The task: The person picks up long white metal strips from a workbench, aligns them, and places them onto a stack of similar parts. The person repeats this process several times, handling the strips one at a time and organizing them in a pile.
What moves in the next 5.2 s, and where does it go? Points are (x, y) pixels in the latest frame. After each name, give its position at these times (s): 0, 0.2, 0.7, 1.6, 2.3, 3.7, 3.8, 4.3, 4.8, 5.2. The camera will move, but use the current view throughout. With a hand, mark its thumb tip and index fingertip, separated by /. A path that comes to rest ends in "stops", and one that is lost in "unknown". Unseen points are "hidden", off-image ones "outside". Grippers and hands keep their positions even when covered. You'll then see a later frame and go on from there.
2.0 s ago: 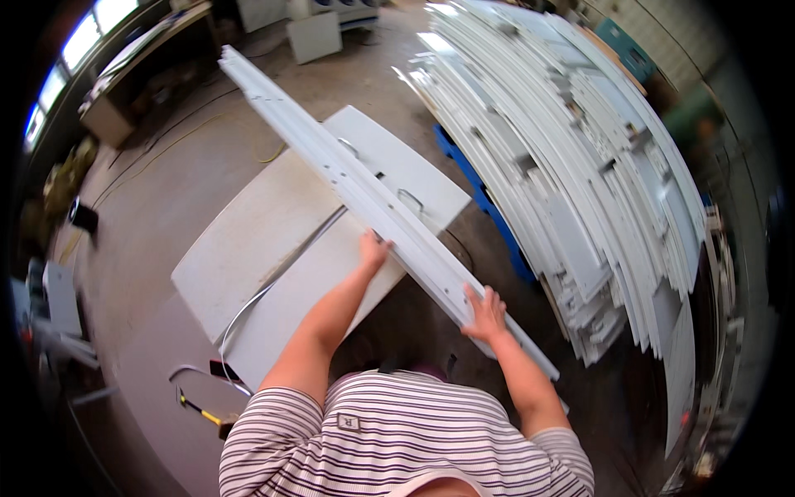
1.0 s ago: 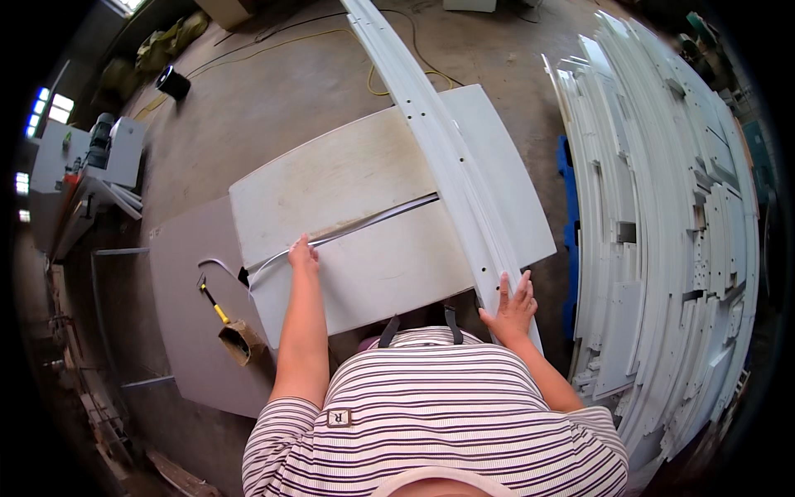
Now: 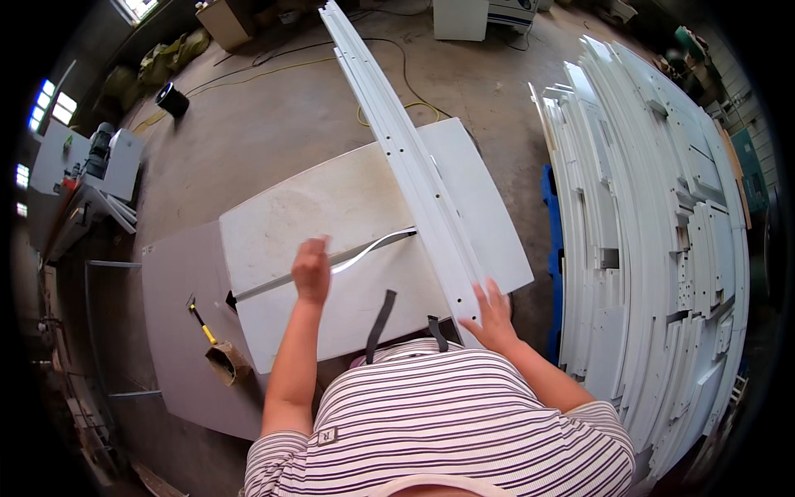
bundle of long white strips: (416, 174) (418, 181) (418, 181) (418, 181) (418, 177) (384, 148) (384, 144) (396, 153) (419, 195) (450, 219)
white plastic strapping band: (348, 261) (402, 262) (302, 244) (270, 245) (445, 218) (445, 218) (445, 218) (445, 218) (465, 271) (503, 335)
white plastic strapping band: hidden hidden hidden hidden hidden hidden hidden hidden (360, 247) (241, 303)
left hand: (323, 250)/(327, 241) (367, 272)/(383, 257) (155, 313)/(142, 302) (135, 330)/(117, 314) (361, 290)/(354, 252) (327, 348)/(319, 320) (323, 345)/(320, 320) (324, 347)/(319, 319) (328, 352)/(313, 319) (249, 291)/(237, 308)
right hand: (463, 323)/(476, 282) (426, 272)/(414, 252) (528, 182)/(530, 185) (455, 227)/(478, 210) (450, 314)/(482, 271) (456, 285)/(480, 245) (458, 284)/(481, 245) (457, 289)/(479, 251) (479, 348)/(500, 315) (513, 390)/(528, 371)

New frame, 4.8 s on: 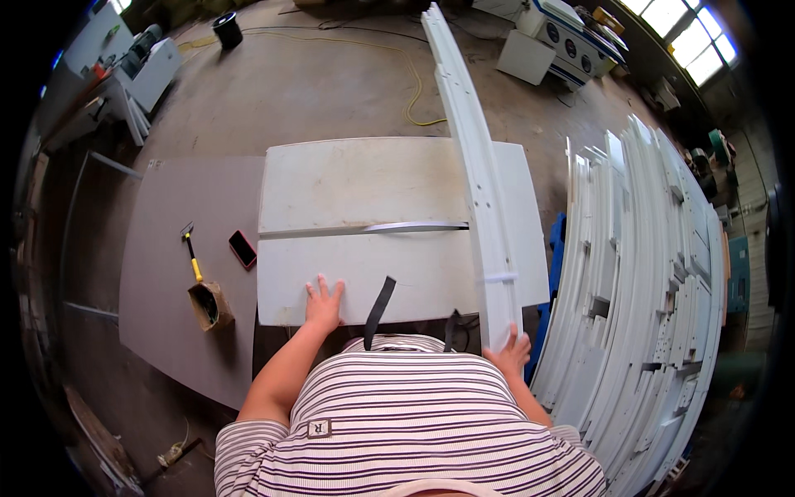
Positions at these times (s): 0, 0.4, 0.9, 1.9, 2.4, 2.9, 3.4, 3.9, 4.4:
bundle of long white strips: (482, 199) (490, 231) (484, 239) (484, 239) (484, 239) (484, 239) (480, 242) (495, 279) (475, 306)
white plastic strapping band: (499, 277) (506, 347) (492, 346) (503, 346) (503, 346) (503, 346) (501, 346) hidden hidden
white plastic strapping band: (410, 226) (258, 243) (369, 199) (385, 193) (374, 198) (351, 179) (447, 200) (484, 221) (484, 221)
left hand: (341, 320)/(338, 281) (270, 234)/(247, 248) (359, 183)/(358, 189) (356, 194)/(362, 154) (200, 209)/(165, 159) (234, 205)/(204, 146) (396, 222)/(409, 189) (463, 217)/(475, 202) (431, 273)/(435, 255)
right hand: (488, 351)/(515, 326) (500, 402)/(519, 386) (503, 327)/(513, 314) (506, 236)/(503, 231) (543, 218)/(538, 218) (506, 226)/(510, 226) (494, 329)/(489, 333) (492, 405)/(487, 405) (487, 415)/(483, 412)

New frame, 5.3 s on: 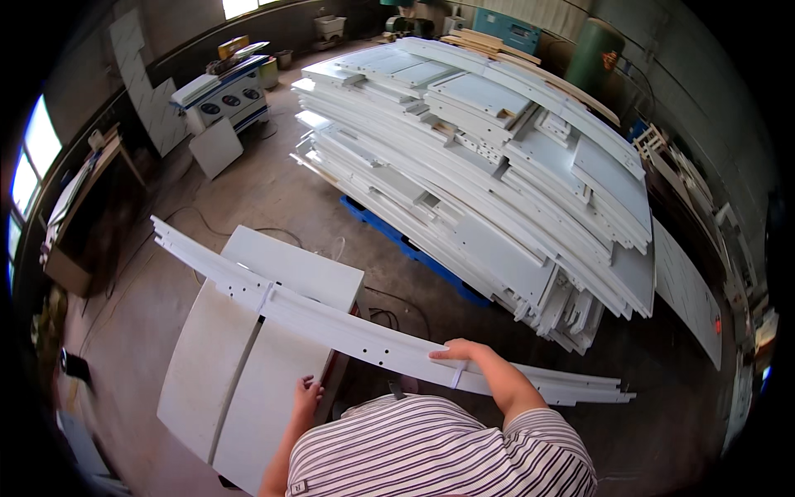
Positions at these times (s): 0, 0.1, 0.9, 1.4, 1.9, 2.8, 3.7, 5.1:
bundle of long white strips: (354, 338) (354, 338) (329, 332) (409, 271) (529, 106) (535, 92) hidden hidden
white plastic strapping band: (457, 374) (458, 374) (493, 332) (526, 287) (612, 135) hidden hidden hidden
white plastic strapping band: (267, 297) (267, 297) (264, 298) (280, 229) (407, 68) (487, 53) hidden hidden
left hand: (317, 382)/(312, 376) (321, 373)/(317, 366) (274, 311)/(285, 310) (282, 244)/(302, 239) (421, 82)/(430, 81) (495, 115)/(489, 105) (410, 334)/(406, 335) (465, 437)/(464, 435)
right hand: (431, 357)/(446, 353) (432, 358)/(446, 354) (430, 361)/(439, 359) (483, 305)/(511, 296) (590, 166)/(611, 165) (577, 148)/(580, 129) (463, 174)/(456, 163) (399, 443)/(395, 445)

